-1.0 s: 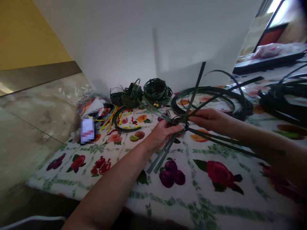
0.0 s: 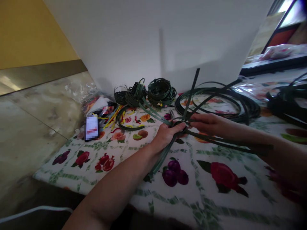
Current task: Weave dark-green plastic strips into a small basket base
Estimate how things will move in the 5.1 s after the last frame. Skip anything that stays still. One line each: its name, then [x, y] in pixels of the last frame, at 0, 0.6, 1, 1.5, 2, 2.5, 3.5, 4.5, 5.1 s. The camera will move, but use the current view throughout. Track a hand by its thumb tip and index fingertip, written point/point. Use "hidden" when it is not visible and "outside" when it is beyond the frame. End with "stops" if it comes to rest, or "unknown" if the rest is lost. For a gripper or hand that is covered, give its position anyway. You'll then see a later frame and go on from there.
dark-green plastic strip basket base with spokes: [179, 125] [182, 125] [184, 124] [182, 126] [181, 127] [178, 125] [181, 126] [192, 126] [189, 129]
left hand: [188, 122]/[184, 124] [184, 117]/[180, 126] [182, 115]/[182, 120] [187, 123]/[184, 124] [192, 123]/[186, 125] [186, 118]/[180, 122] [189, 120]/[180, 124] [179, 113]/[182, 121] [198, 129]/[188, 127]
right hand: [186, 126]/[193, 129] [189, 125]/[198, 130] [190, 118]/[198, 125] [188, 121]/[201, 128] [186, 123]/[198, 131] [187, 123]/[193, 129] [185, 123]/[197, 129] [196, 117]/[201, 124] [192, 125]/[202, 128]

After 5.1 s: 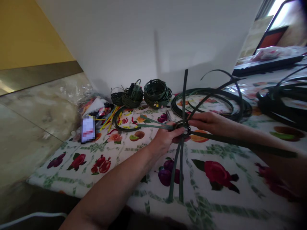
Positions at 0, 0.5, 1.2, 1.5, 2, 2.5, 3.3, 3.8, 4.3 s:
dark-green plastic strip basket base with spokes: [183, 129] [181, 128] [185, 127] [187, 127] [186, 127] [185, 126] [186, 127] [184, 131] [192, 129]
left hand: [191, 129]/[183, 127] [187, 127]/[181, 125] [175, 120]/[178, 123] [179, 117]/[182, 124] [193, 133]/[188, 131] [186, 125]/[181, 121] [172, 114]/[178, 118] [181, 120]/[180, 121] [175, 126]/[179, 120]
right hand: [185, 125]/[196, 128] [185, 123]/[197, 130] [188, 121]/[199, 127] [190, 120]/[200, 126] [188, 121]/[200, 127] [188, 122]/[203, 127] [189, 119]/[204, 125] [185, 125]/[199, 129] [195, 123]/[206, 132]

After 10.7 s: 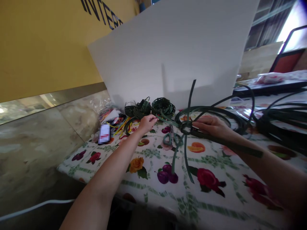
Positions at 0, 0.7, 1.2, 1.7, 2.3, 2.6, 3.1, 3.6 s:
small red twist tie: [157, 119] [171, 129] [192, 131] [183, 121] [190, 119] [191, 118] hidden hidden
left hand: [157, 120]/[156, 122] [171, 131]/[170, 131] [187, 129]/[184, 129] [180, 122]/[181, 123] [190, 129]/[195, 127] [194, 129]/[196, 128] [189, 130]/[192, 132] [182, 126]/[184, 128]
right hand: [191, 123]/[203, 131] [192, 122]/[205, 129] [190, 123]/[203, 131] [189, 123]/[202, 130] [188, 126]/[194, 133] [189, 125]/[193, 131] [188, 126]/[195, 132] [186, 129]/[192, 134]

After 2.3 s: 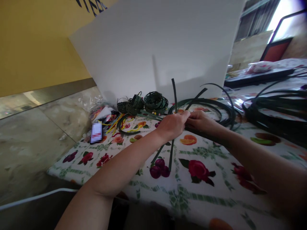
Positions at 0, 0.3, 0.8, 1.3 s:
left hand: [182, 122]/[187, 119] [186, 122]/[187, 120] [181, 123]/[184, 125] [173, 119]/[176, 121]

